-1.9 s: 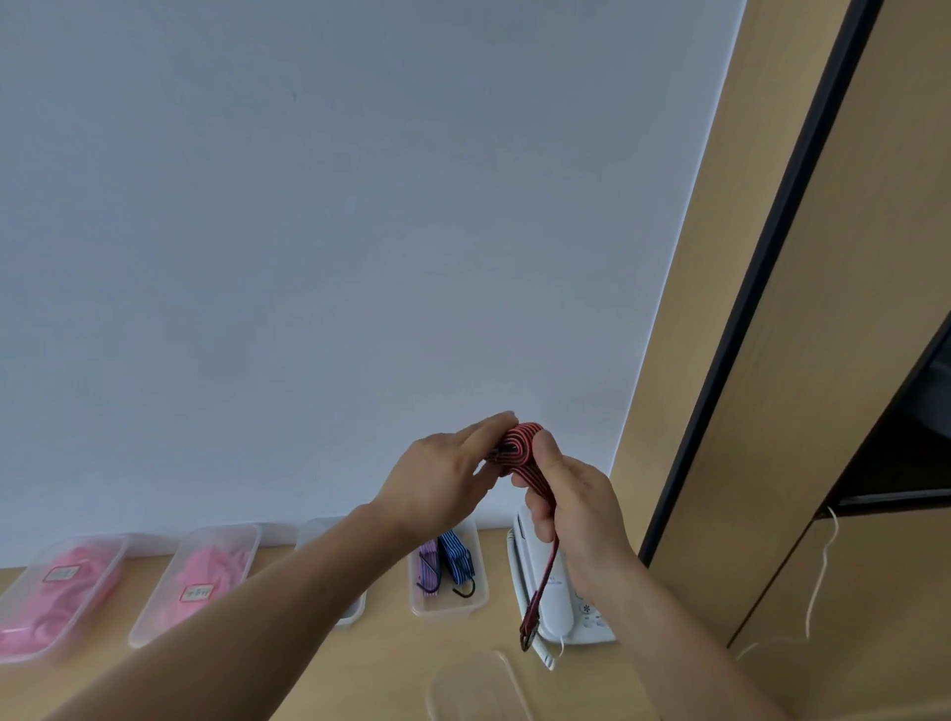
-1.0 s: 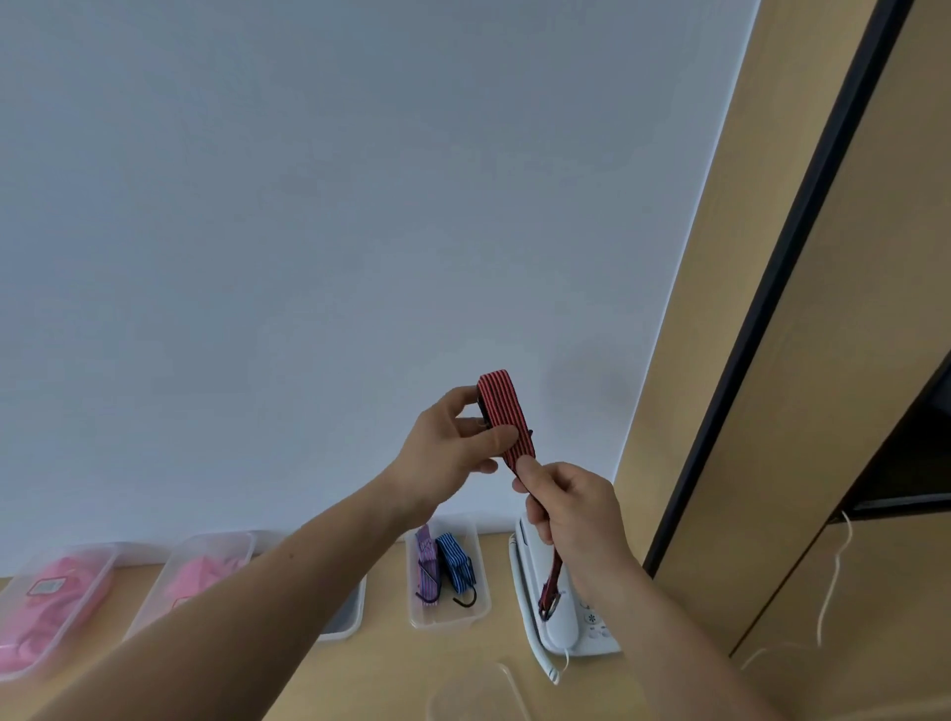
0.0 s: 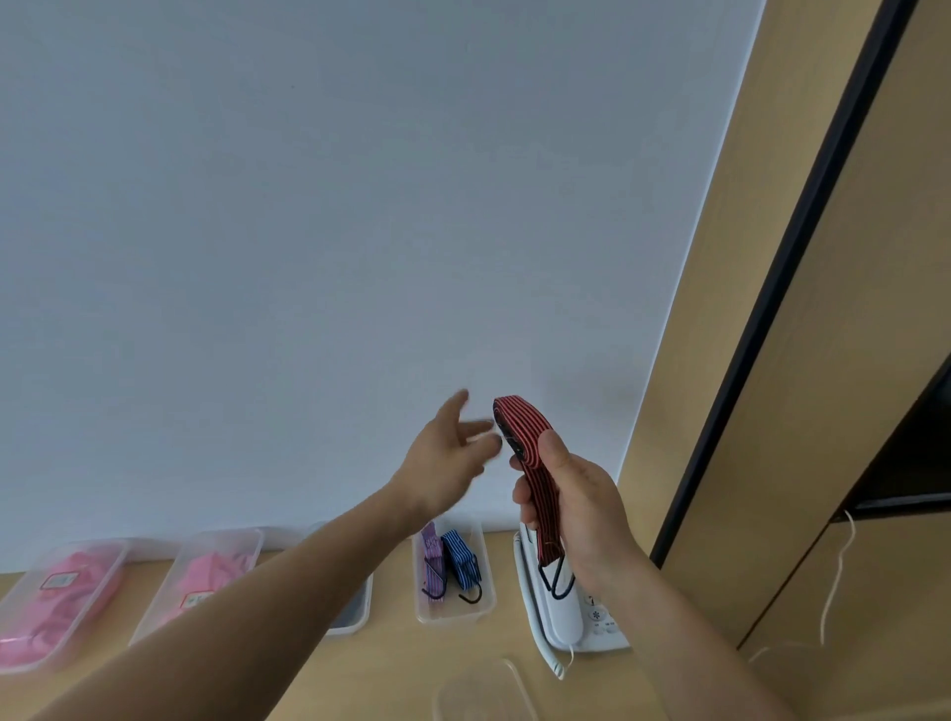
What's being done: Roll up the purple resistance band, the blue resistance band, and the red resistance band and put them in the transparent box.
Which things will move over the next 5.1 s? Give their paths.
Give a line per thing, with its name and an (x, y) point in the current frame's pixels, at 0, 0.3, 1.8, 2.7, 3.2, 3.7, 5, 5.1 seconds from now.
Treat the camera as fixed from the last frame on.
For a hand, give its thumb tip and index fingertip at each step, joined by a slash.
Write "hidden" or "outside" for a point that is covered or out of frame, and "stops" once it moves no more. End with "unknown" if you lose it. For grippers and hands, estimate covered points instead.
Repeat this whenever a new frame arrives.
red striped resistance band: (528, 443) (517, 442) (479, 465) (458, 531) (452, 594) (448, 603) (463, 595) (465, 594)
left hand: (500, 435)/(485, 394) (518, 428)/(518, 433) (473, 456)/(469, 467) (433, 505)/(449, 526) (425, 585)/(410, 559) (414, 592)/(411, 558) (447, 575)/(439, 533) (447, 574)/(439, 533)
right hand: (546, 434)/(508, 468) (526, 456)/(501, 479) (469, 494)/(475, 446) (474, 530)/(457, 505) (458, 574)/(427, 577) (461, 583)/(435, 590) (459, 550)/(475, 550) (465, 562)/(475, 560)

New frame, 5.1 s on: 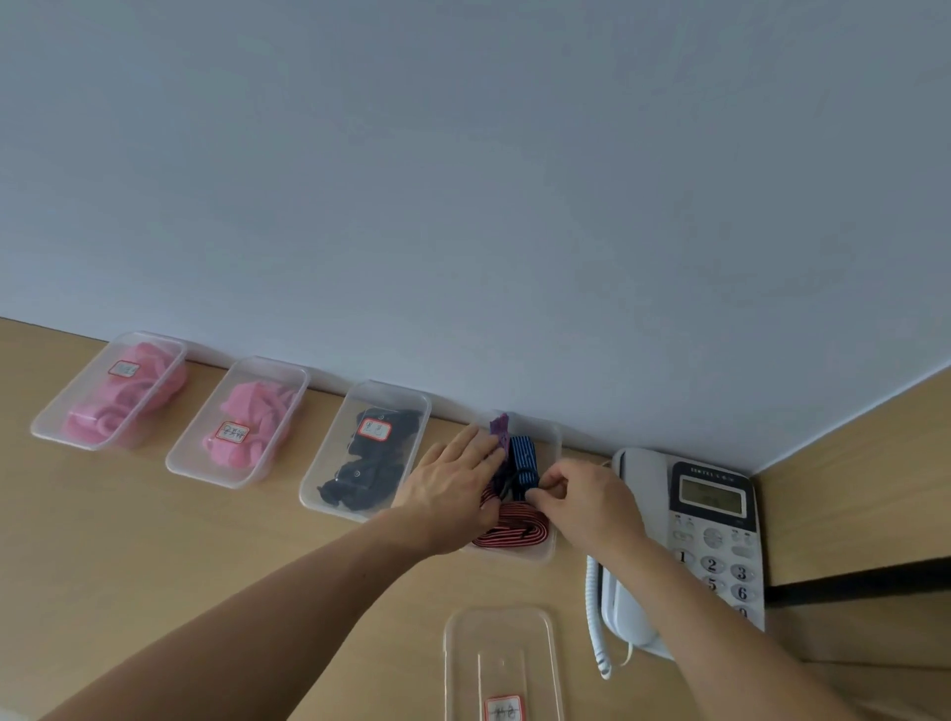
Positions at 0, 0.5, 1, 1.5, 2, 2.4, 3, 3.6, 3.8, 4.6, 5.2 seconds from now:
transparent box lid with label: (502, 682) (502, 682) (502, 682) (502, 682) (502, 682) (502, 682) (502, 682) (502, 682) (502, 682) (482, 720) (486, 543)
left hand: (499, 493)/(503, 438) (501, 489)/(506, 441) (498, 495)/(506, 443) (513, 516)/(504, 449) (509, 505)/(502, 448) (507, 502)/(505, 447) (498, 502)/(499, 447) (474, 557)/(483, 491) (449, 606)/(466, 537) (403, 661)/(424, 603) (441, 498)/(432, 507)
right hand: (525, 489)/(539, 489) (534, 471)/(535, 455) (530, 492)/(532, 471) (518, 507)/(527, 474) (515, 526)/(519, 514) (516, 508)/(518, 504) (518, 528)/(525, 503) (520, 562)/(528, 526) (513, 646)/(526, 610) (479, 713)/(541, 719) (518, 508)/(523, 534)

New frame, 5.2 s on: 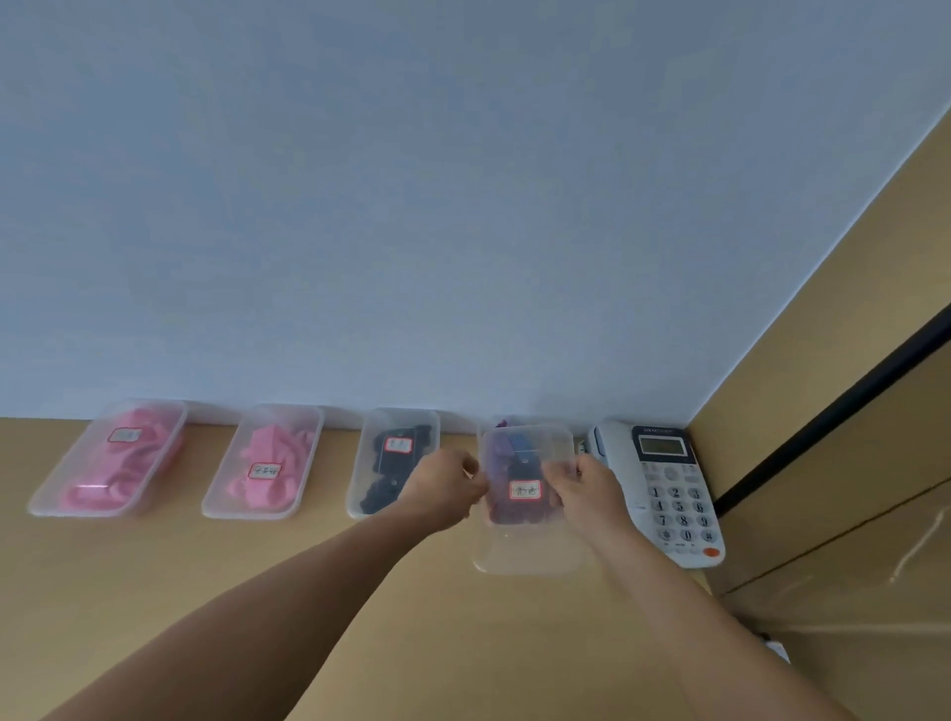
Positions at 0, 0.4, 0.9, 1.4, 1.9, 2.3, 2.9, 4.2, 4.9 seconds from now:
transparent box lid with label: (528, 495) (515, 461) (516, 473) (516, 476) (526, 473) (524, 476) (520, 477) (520, 472) (517, 468)
left hand: (483, 472)/(476, 483) (475, 445)/(477, 462) (479, 449)/(476, 452) (479, 456)/(478, 453) (537, 457)/(510, 414) (548, 466)/(518, 419) (547, 467)/(535, 424) (536, 460)/(525, 423) (527, 459)/(495, 419)
right hand: (546, 462)/(554, 480) (529, 425)/(540, 440) (535, 440)/(551, 457) (534, 444)/(554, 447) (534, 444)/(554, 444) (544, 419)/(548, 442) (544, 437)/(544, 448) (547, 515)/(558, 513) (543, 496)/(550, 483)

